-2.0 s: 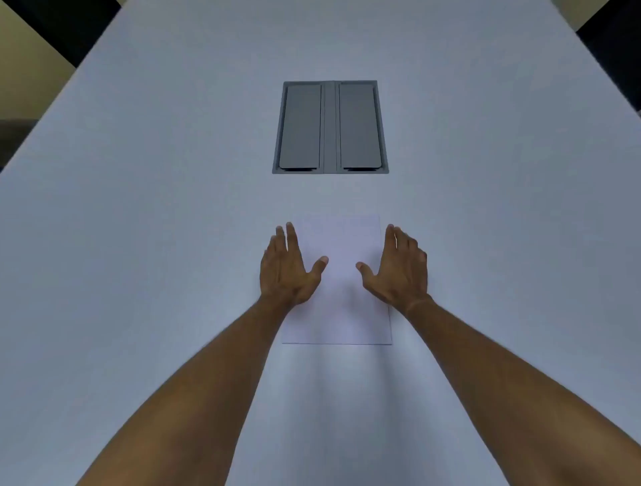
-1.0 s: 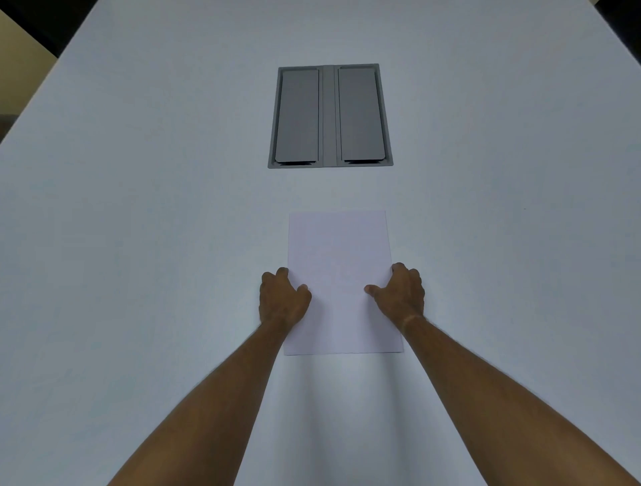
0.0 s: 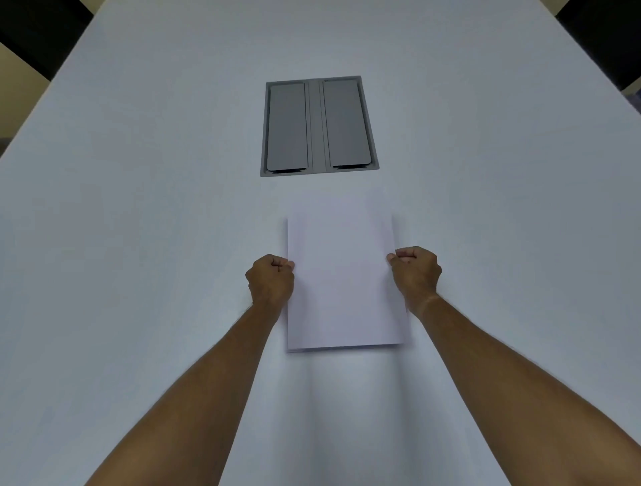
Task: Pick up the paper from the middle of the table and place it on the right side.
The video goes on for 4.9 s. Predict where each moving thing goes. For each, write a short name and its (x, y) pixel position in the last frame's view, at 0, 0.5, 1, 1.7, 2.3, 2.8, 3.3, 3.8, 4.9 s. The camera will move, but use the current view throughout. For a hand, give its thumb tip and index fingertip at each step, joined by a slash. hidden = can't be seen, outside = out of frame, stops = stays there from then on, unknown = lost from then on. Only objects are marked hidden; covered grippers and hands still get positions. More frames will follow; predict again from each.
white paper sheet: (343, 269) (381, 262) (521, 299) outside outside outside outside (620, 275) (606, 277)
left hand: (287, 264)/(288, 266) (313, 248)/(317, 248) (428, 265)/(434, 268) outside outside outside (608, 240)/(619, 244) (568, 261)/(568, 269) (562, 260)/(566, 265)
right hand: (390, 256)/(393, 255) (439, 262)/(447, 257) (617, 326)/(624, 323) outside outside outside outside outside outside

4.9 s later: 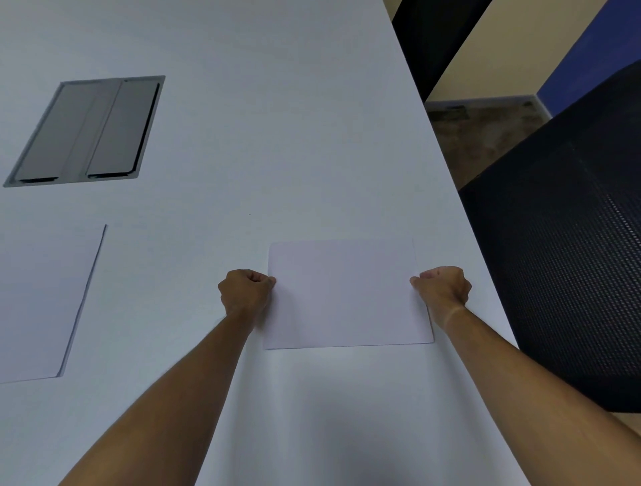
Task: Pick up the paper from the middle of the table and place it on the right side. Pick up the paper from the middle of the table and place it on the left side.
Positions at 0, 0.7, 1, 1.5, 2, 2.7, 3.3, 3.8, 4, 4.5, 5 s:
white paper sheet: (40, 303) (40, 303) (40, 303) (40, 303) (40, 303) (40, 303) (40, 303) (40, 303) (40, 303) (31, 302) (22, 305)
left hand: (271, 278)/(269, 283) (271, 278)/(263, 282) (280, 281)/(249, 251) (244, 315)/(193, 259) outside outside outside outside outside outside outside
right hand: (414, 280)/(421, 278) (419, 272)/(418, 286) (389, 270)/(412, 250) (311, 301)/(342, 239) (101, 377)/(142, 281) outside outside/(16, 262) (16, 304)/(77, 281) (27, 310)/(77, 303) (33, 314)/(77, 295) (50, 294)/(58, 297)

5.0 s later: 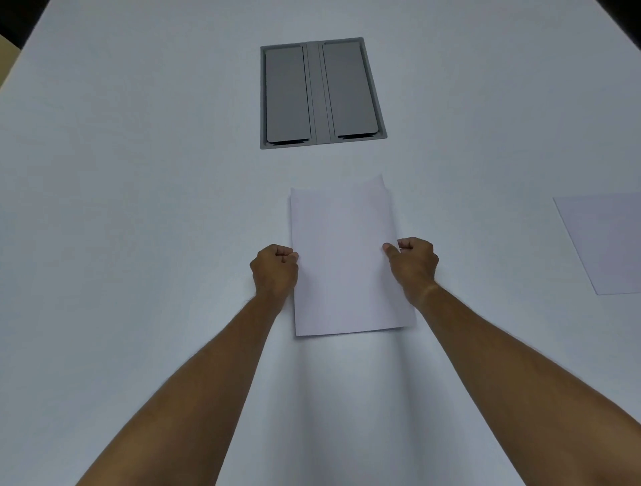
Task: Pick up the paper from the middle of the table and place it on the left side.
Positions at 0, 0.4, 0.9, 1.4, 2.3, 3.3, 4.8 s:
white paper sheet: (345, 257) (341, 247) (310, 242) (310, 257) outside outside (17, 259)
left hand: (292, 255)/(293, 254) (278, 243)/(281, 241) (234, 234)/(239, 238) (212, 295)/(208, 304) outside outside outside
right hand: (387, 244)/(394, 247) (383, 245)/(384, 251) (358, 247)/(358, 244) (353, 290)/(357, 281) (109, 469)/(117, 453) (0, 296)/(17, 293) (70, 245)/(67, 243)

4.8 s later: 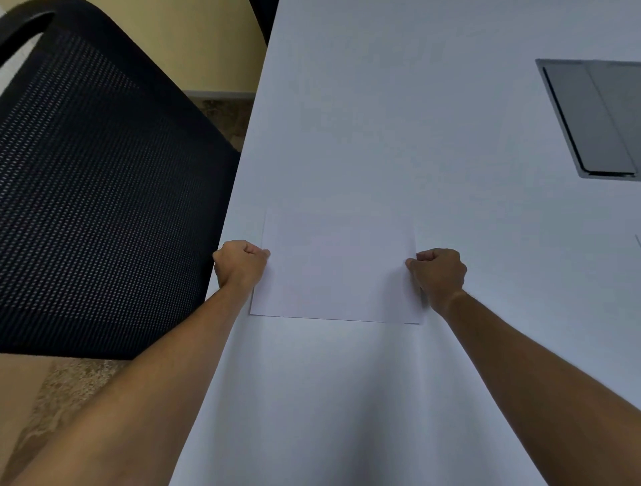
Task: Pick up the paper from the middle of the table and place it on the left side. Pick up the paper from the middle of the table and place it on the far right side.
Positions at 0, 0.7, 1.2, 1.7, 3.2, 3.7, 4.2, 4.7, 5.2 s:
left hand: (266, 251)/(264, 259) (266, 252)/(263, 259) (328, 249)/(311, 232) (453, 288)/(431, 208) outside outside outside outside outside
right hand: (410, 261)/(414, 259) (410, 262)/(412, 259) (413, 256)/(433, 232) (467, 289)/(531, 234) outside outside outside outside outside

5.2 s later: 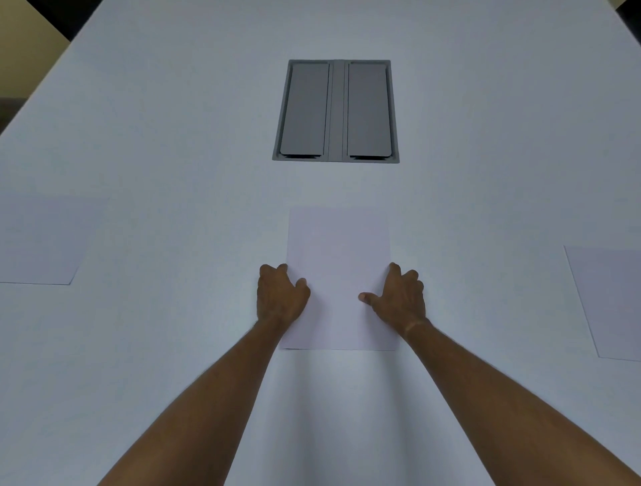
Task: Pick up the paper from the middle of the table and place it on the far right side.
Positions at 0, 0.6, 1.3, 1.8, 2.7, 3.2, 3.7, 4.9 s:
white paper sheet: (339, 276) (339, 276) (338, 269) (357, 244) (534, 278) outside outside outside
left hand: (302, 279)/(282, 267) (299, 276)/(283, 261) (292, 266)/(289, 267) (301, 247)/(300, 249) (434, 235)/(436, 243) outside outside outside
right hand: (361, 295)/(392, 276) (361, 294)/(392, 275) (368, 275)/(401, 264) (410, 246)/(411, 243) (621, 370)/(622, 367) outside unknown

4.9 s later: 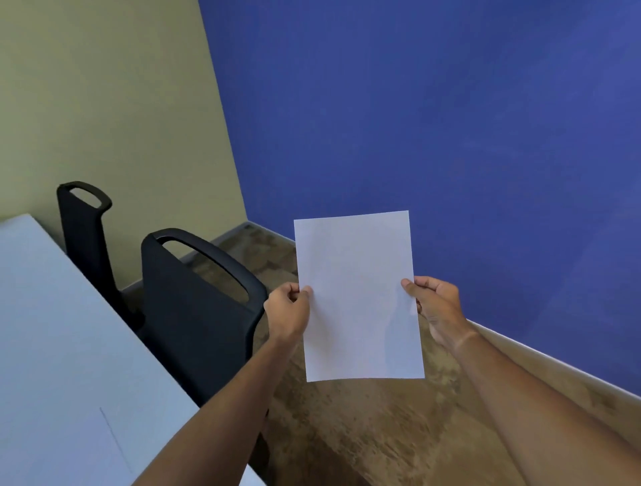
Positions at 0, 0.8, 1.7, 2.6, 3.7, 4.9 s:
white paper sheet: (359, 296) (308, 198) (190, 179) (59, 182) outside outside
left hand: (304, 287)/(308, 299) (268, 199)/(276, 202) (157, 184)/(165, 187) (21, 193)/(30, 194) outside outside
right hand: (402, 283)/(401, 284) (331, 182)/(330, 185) (203, 165)/(204, 166) (66, 163)/(69, 163) outside (7, 273)/(19, 274)

